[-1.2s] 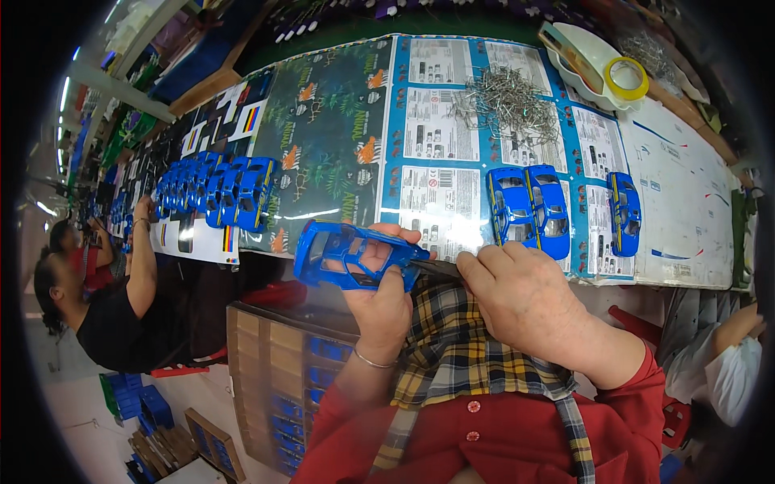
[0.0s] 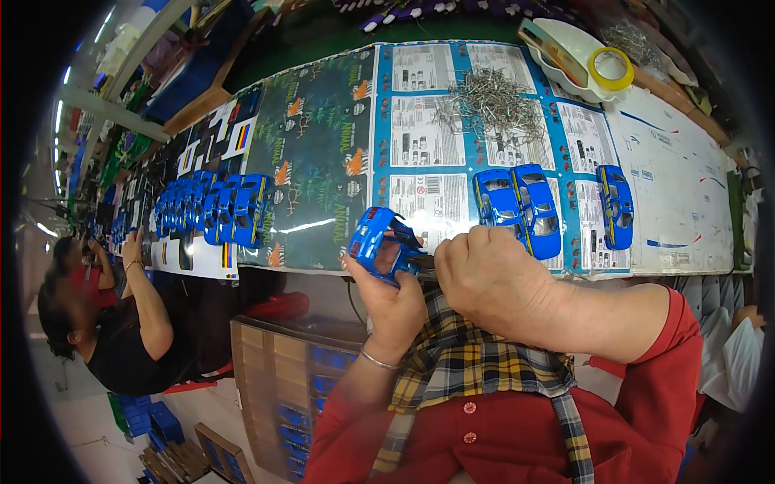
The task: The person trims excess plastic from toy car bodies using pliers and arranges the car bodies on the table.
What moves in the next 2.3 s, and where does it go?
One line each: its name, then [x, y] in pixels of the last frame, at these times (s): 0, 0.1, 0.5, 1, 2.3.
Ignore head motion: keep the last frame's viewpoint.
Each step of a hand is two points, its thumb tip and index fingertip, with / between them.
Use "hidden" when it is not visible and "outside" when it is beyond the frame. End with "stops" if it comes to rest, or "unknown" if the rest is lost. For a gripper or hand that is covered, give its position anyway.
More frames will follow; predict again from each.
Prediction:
blue toy car body: [386, 246] [390, 245] [379, 240] [379, 239] [273, 192]
red-handled pliers: [429, 261] [430, 259] [425, 259] [431, 260] [515, 271]
left hand: [399, 274]/[370, 231] [402, 274]/[373, 228] [403, 270]/[373, 222] [404, 262]/[377, 224] [288, 213]/[262, 193]
right hand: [466, 274]/[468, 263] [467, 273]/[470, 262] [461, 274]/[468, 262] [468, 271]/[471, 259] [518, 295]/[515, 261]

